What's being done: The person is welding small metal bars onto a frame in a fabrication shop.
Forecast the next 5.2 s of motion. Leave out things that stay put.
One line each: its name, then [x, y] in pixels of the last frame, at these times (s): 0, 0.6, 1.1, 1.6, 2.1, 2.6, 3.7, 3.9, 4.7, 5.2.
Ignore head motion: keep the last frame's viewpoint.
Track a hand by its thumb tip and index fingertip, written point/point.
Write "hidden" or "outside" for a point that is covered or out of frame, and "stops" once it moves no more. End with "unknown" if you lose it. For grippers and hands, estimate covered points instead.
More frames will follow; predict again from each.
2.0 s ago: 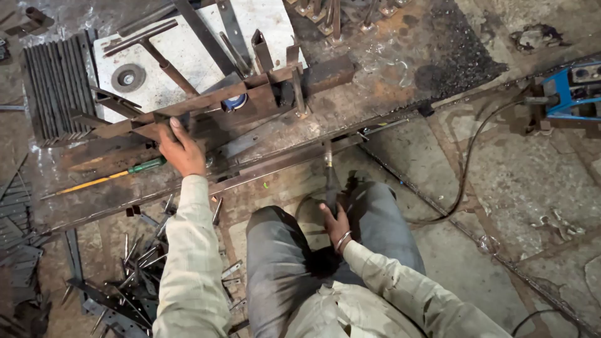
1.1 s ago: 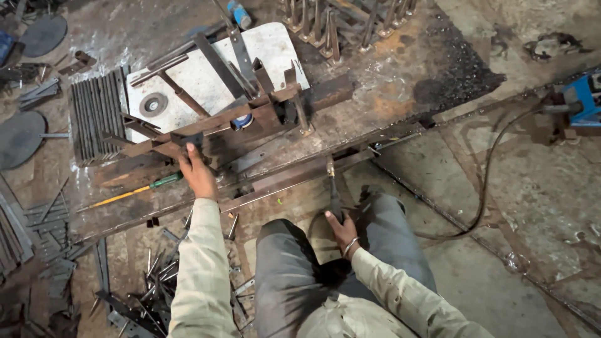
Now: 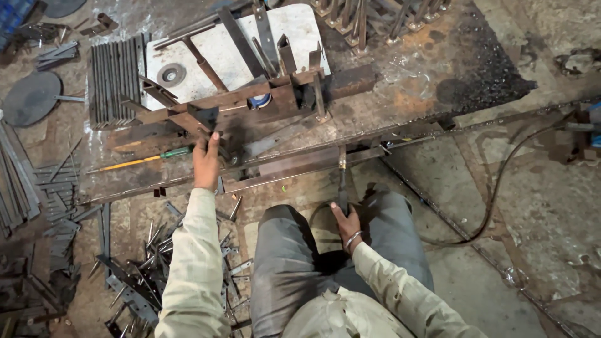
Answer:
welding torch: [343, 188] [340, 185] [337, 185] [339, 187] [332, 192] [337, 190] [349, 192] [344, 192] [359, 198] [369, 188]
flat metal bar with two pins: [274, 138] [267, 154] [258, 217] [258, 142] [259, 136] [291, 131] [293, 133] [300, 134] stops
left hand: [215, 134]/[217, 132] [206, 147]/[211, 157] [190, 162]/[209, 189] [300, 97]/[305, 114] [327, 94]/[318, 106] [316, 85]/[298, 80] [229, 120]/[225, 122] [233, 113]/[229, 113] [265, 108]/[256, 80] [268, 102]/[256, 78]
right hand: [334, 204]/[337, 201] [330, 202]/[333, 201] [327, 202]/[329, 206] [329, 202]/[331, 202] [321, 205]/[326, 218] [325, 205]/[331, 204] [337, 209]/[339, 207] [335, 209]/[338, 209] [344, 210]/[349, 206] [354, 209]/[356, 205]

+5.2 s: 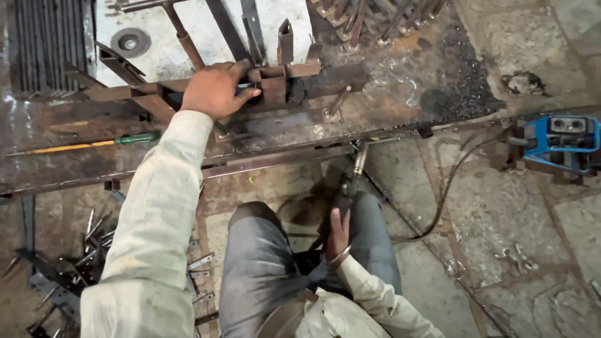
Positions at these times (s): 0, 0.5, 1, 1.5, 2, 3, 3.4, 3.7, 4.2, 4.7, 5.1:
welding torch: [349, 188] [364, 179] [353, 180] [342, 177] stops
left hand: [259, 91]/[244, 61] [257, 92]/[238, 74] [253, 91]/[237, 77] [251, 87]/[241, 78] [252, 88]/[243, 78] [253, 88]/[243, 79] [253, 88]/[243, 79] [253, 88]/[245, 75] [252, 90]/[242, 79] [254, 88]/[247, 78] [252, 90]/[243, 82]
right hand: [335, 209]/[335, 203] [358, 195]/[348, 196] [348, 201]/[339, 206] [341, 196]/[334, 193] [338, 191]/[332, 194] [338, 189]/[332, 196] [337, 190]/[331, 192] [339, 194]/[344, 191] [341, 190]/[333, 195] [339, 192]/[331, 194] [340, 192]/[339, 188]

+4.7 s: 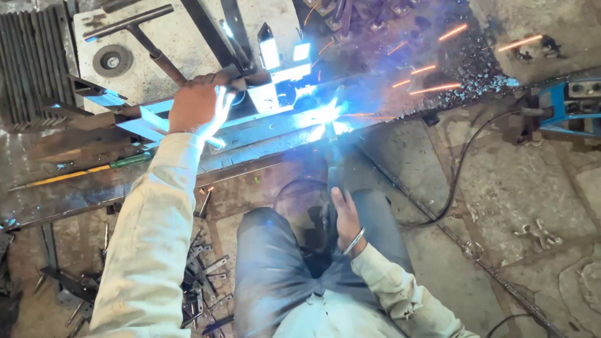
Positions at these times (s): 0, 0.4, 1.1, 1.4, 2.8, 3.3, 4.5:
welding torch: [335, 175] [334, 175] [355, 173] [343, 179] [340, 174] [342, 174] [347, 172]
left hand: [233, 94]/[225, 83] [232, 95]/[222, 87] [233, 97]/[221, 88] [232, 95]/[222, 85] [231, 94]/[219, 95] [233, 93]/[222, 83] [231, 93]/[219, 85]
right hand: [337, 190]/[329, 193] [337, 190]/[337, 185] [366, 189]/[341, 195] [343, 200]/[345, 195] [346, 188]/[339, 198] stops

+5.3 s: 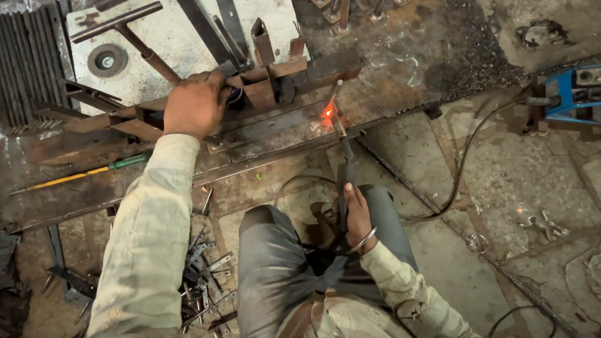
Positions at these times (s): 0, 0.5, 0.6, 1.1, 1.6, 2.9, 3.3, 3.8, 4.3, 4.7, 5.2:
welding torch: [347, 171] [342, 172] [343, 172] [350, 171] [350, 171] [268, 189] [266, 187] [265, 185] [266, 184] [270, 181] [264, 182]
left hand: [230, 90]/[219, 82] [230, 89]/[219, 77] [229, 90]/[218, 78] [230, 92]/[220, 79] [230, 92]/[221, 81] [227, 76]/[227, 70] [227, 77]/[227, 66] [235, 77]/[229, 70] [232, 73]/[229, 69] [228, 74]/[228, 69] [231, 74]/[228, 63]
right hand: [350, 185]/[340, 192] [350, 185]/[338, 188] [349, 185]/[338, 189] [354, 185]/[344, 192] [353, 186]/[341, 191] [278, 206]/[282, 212] [276, 203]/[279, 207] [272, 202]/[274, 204] [274, 202]/[276, 202] [278, 197]/[283, 204] [273, 199]/[278, 204]

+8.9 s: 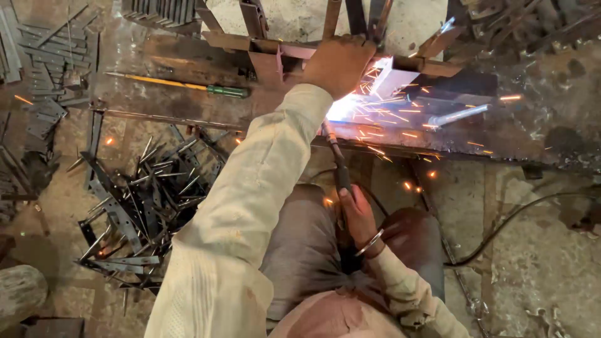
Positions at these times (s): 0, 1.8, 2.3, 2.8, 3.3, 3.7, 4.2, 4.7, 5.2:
welding torch: [341, 173] [355, 188] [348, 196] [351, 190] [354, 184] [349, 182] [344, 184] [345, 184] [350, 189]
flat metal bar with two pins: [379, 117] [379, 117] [379, 117] [379, 117] [379, 117] [379, 117] [379, 117] [355, 118] [204, 195]
left hand: [359, 60]/[362, 53] [365, 76]/[357, 57] [363, 85]/[351, 61] [369, 67]/[358, 45] [360, 64]/[352, 37] [370, 56]/[359, 35] [321, 56]/[310, 48] [299, 84]/[296, 103] [125, 189]/[146, 206]
right hand: [343, 189]/[338, 196] [333, 209]/[336, 209] [337, 201]/[334, 208] unknown

